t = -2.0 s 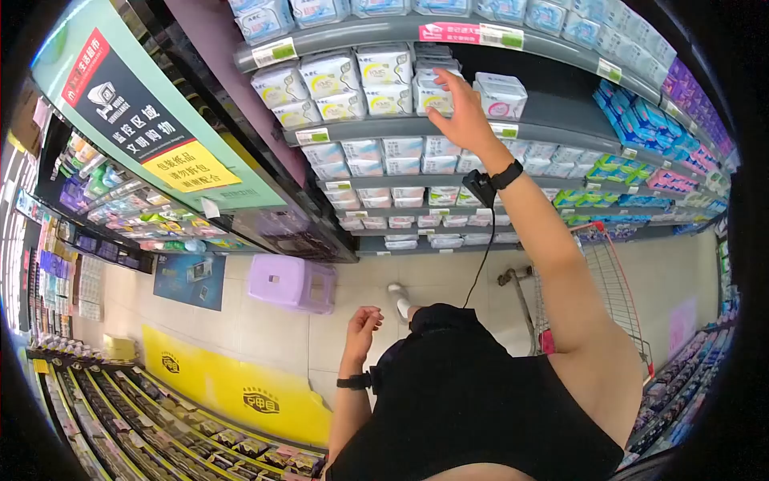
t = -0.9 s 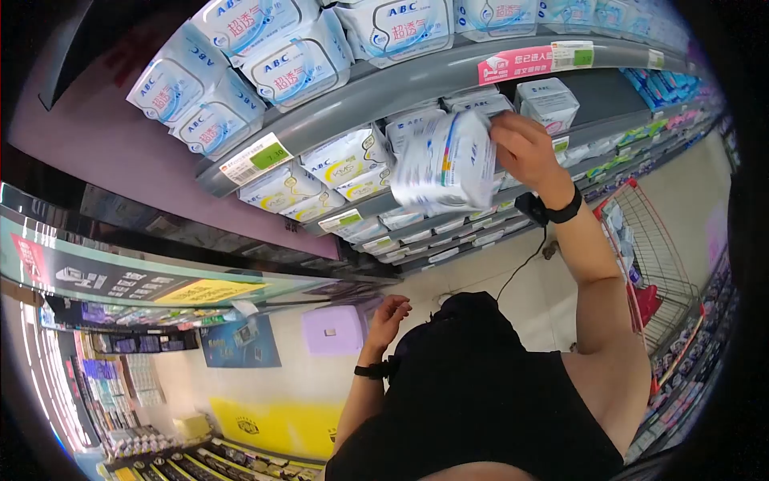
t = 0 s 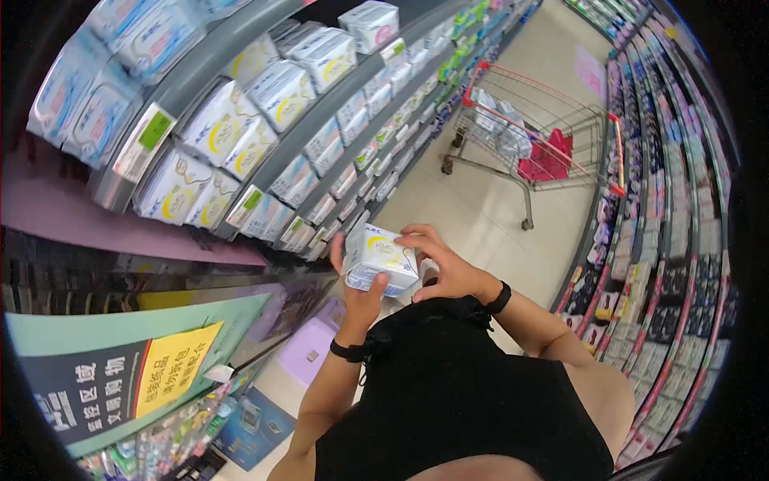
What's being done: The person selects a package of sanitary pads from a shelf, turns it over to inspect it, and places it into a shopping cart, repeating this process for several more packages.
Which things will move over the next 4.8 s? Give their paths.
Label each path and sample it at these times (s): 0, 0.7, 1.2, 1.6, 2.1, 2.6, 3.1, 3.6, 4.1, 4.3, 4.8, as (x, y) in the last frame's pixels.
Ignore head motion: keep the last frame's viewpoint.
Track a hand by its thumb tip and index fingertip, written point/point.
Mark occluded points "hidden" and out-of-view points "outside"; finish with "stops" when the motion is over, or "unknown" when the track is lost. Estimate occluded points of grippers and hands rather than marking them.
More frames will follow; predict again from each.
white and yellow ABC sanitary pad pack: (381, 260) (478, 218) (523, 183) (529, 187) (527, 193) (533, 186) (513, 187) (488, 196) (464, 192) (450, 192) (447, 198)
wire shopping cart with red trim: (535, 135) (535, 135) (535, 135) (550, 130) (541, 141) (542, 150) (538, 165) (529, 171) stops
left hand: (386, 272)/(346, 237) (486, 246)/(454, 201) (534, 205)/(515, 168) (538, 205)/(520, 172) (538, 211)/(517, 179) (543, 206)/(524, 171) (520, 211)/(504, 169) (497, 216)/(481, 177) (476, 209)/(446, 171) (445, 194)/(413, 168) (453, 221)/(422, 173)
right hand: (413, 298)/(401, 240) (507, 207)/(478, 205) (541, 165)/(520, 170) (551, 160)/(558, 147) (548, 162)/(550, 151) (541, 175)/(544, 174) (536, 198)/(536, 196) (533, 204)/(531, 198) (510, 193)/(477, 159) (487, 202)/(456, 162) (469, 189)/(446, 170)

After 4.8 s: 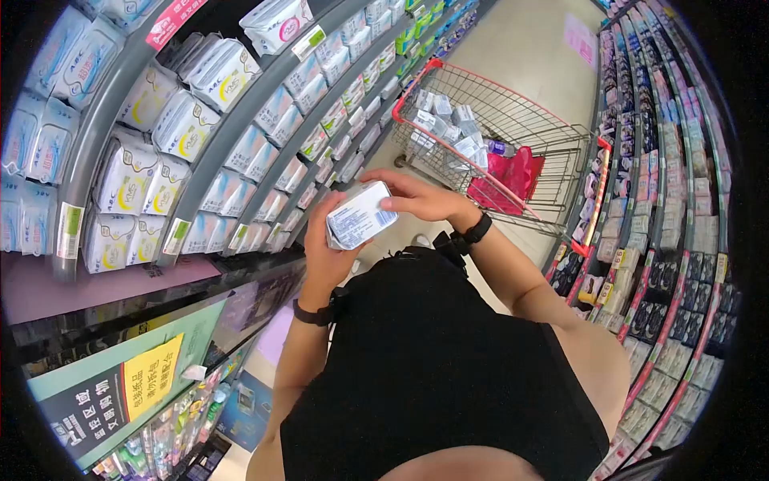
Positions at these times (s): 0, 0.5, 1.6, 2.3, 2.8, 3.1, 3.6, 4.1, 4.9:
white and yellow ABC sanitary pad pack: (361, 215) (354, 202) (351, 190) (341, 187) (340, 183) (335, 188) (334, 202) (310, 231) (288, 253)
left hand: (371, 239)/(330, 190) (311, 217)/(310, 189) (314, 205)/(334, 193) (318, 200)/(317, 182) (318, 204)/(310, 179) (316, 213)/(308, 186) (332, 236)/(298, 199) (330, 252)/(281, 208) (305, 267)/(261, 241)
right hand: (383, 207)/(363, 180) (377, 201)/(362, 165) (370, 196)/(365, 155) (371, 178)/(360, 153) (371, 184)/(361, 166) (365, 190)/(355, 169) (358, 182)/(344, 170) (333, 251)/(318, 203) (303, 271)/(285, 226)

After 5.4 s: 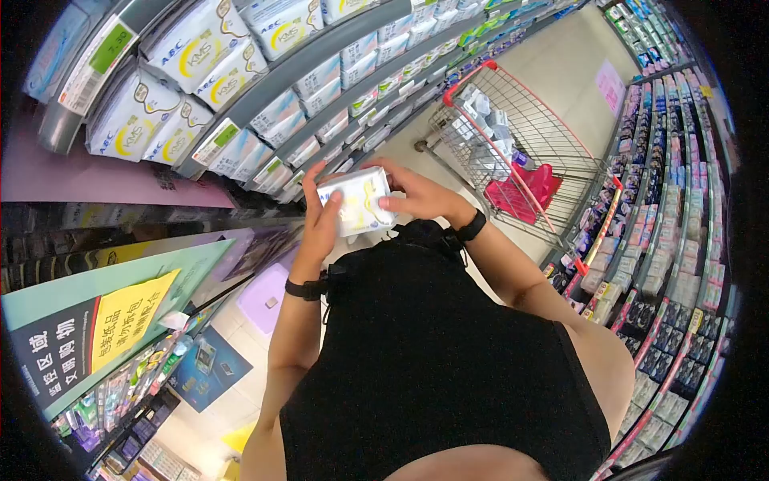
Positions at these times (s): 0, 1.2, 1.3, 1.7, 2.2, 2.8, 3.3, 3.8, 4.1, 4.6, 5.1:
white and yellow ABC sanitary pad pack: (357, 202) (522, 105) (528, 109) (524, 187) (507, 137) hidden hidden hidden hidden hidden hidden
white and yellow ABC sanitary pad pack: hidden hidden hidden hidden hidden hidden hidden outside outside outside (398, 56)
left hand: (339, 191)/(326, 164) (503, 100)/(497, 103) (519, 102)/(511, 101) (526, 101)/(523, 104) (516, 101)/(513, 104) (466, 119)/(465, 120) (398, 143)/(402, 142) (269, 239)/(275, 232) (232, 300)/(237, 298) (243, 239)/(248, 241) (291, 194)/(294, 196)
right hand: (378, 201)/(363, 169) (537, 89)/(513, 86) (542, 96)/(523, 92) (537, 184)/(526, 180) (528, 146)/(510, 146) (495, 118)/(480, 119) (474, 23)/(447, 26) outside outside outside (434, 63)/(431, 43)

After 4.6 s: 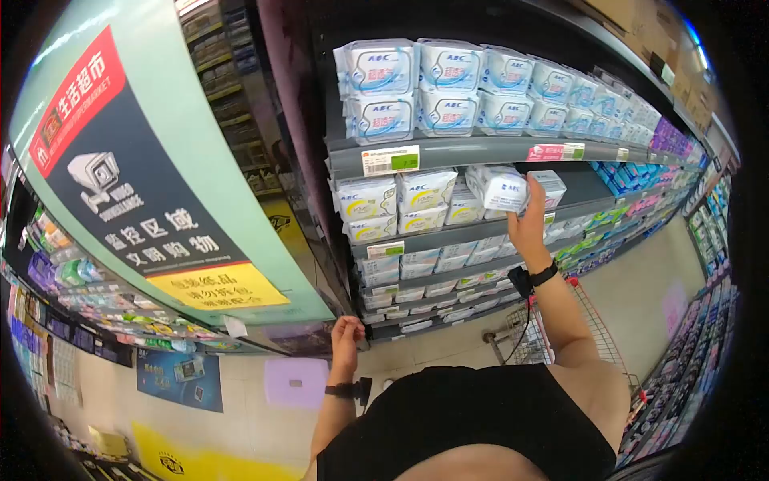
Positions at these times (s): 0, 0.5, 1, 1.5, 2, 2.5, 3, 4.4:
white and yellow ABC sanitary pad pack: (500, 190) (515, 259) (476, 326) (529, 303) (567, 298) (577, 301) (577, 295) (580, 302)
left hand: (353, 319)/(356, 323) (405, 313)/(406, 315) (476, 343)/(484, 303) (524, 319)/(511, 285) (550, 289)/(539, 279) (571, 310)/(568, 289) (563, 302)/(557, 277) (570, 312)/(557, 288)
right hand: (513, 205)/(528, 176) (535, 270)/(538, 256) (491, 309)/(470, 328) (536, 292)/(520, 297) (571, 306)/(565, 288) (574, 300)/(559, 296) (583, 289)/(566, 284) (586, 310)/(576, 300)

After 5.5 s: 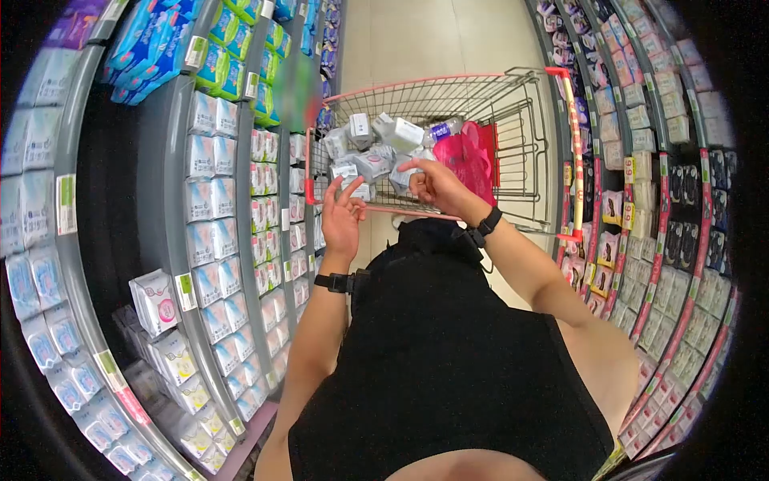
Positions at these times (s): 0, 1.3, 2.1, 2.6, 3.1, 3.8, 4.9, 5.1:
white and yellow ABC sanitary pad pack: hidden hidden hidden hidden (150, 387) (272, 371) (307, 269) (325, 236)
left hand: (327, 193)/(343, 177) (325, 453)/(318, 445) (320, 456)/(314, 452) (310, 448)/(306, 444) (315, 455)/(310, 450) (284, 431)/(288, 429) (311, 286)/(277, 267) (321, 269)/(288, 226)
right hand: (415, 160)/(400, 171) (142, 371)/(130, 363) (131, 373)/(121, 367) (131, 362)/(121, 354) (140, 390)/(133, 383) (263, 359)/(257, 359) (303, 236)/(297, 255) (334, 211)/(322, 220)

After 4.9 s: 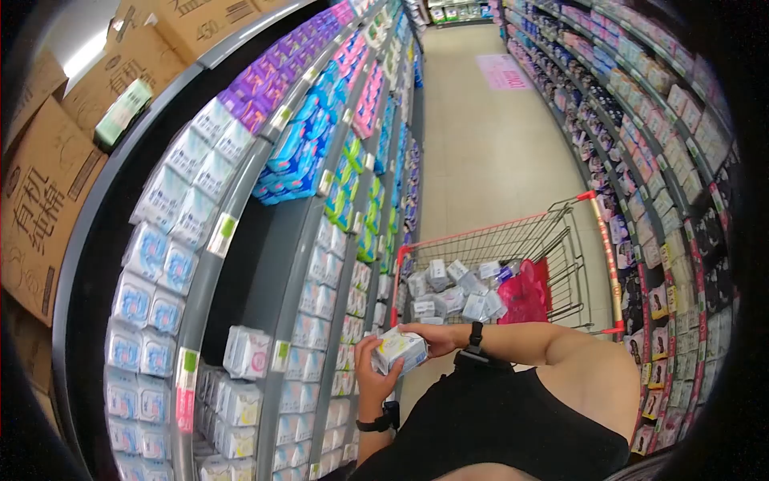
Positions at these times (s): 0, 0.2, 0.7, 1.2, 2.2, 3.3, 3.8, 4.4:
white and yellow ABC sanitary pad pack: (399, 351) (417, 328) (429, 346) (344, 431) (341, 447) (348, 426) (350, 413) (346, 424)
left hand: (403, 359)/(379, 342) (415, 342)/(394, 314) (404, 347)/(406, 332) (323, 429)/(330, 417) (333, 448)/(338, 437) (358, 441)/(333, 425) (365, 425)/(325, 415) (356, 429)/(334, 416)
right hand: (399, 328)/(389, 345) (425, 313)/(413, 322) (436, 344)/(428, 324) (355, 445)/(334, 418) (358, 453)/(331, 458) (367, 431)/(341, 406) (367, 424)/(342, 399) (367, 435)/(330, 408)

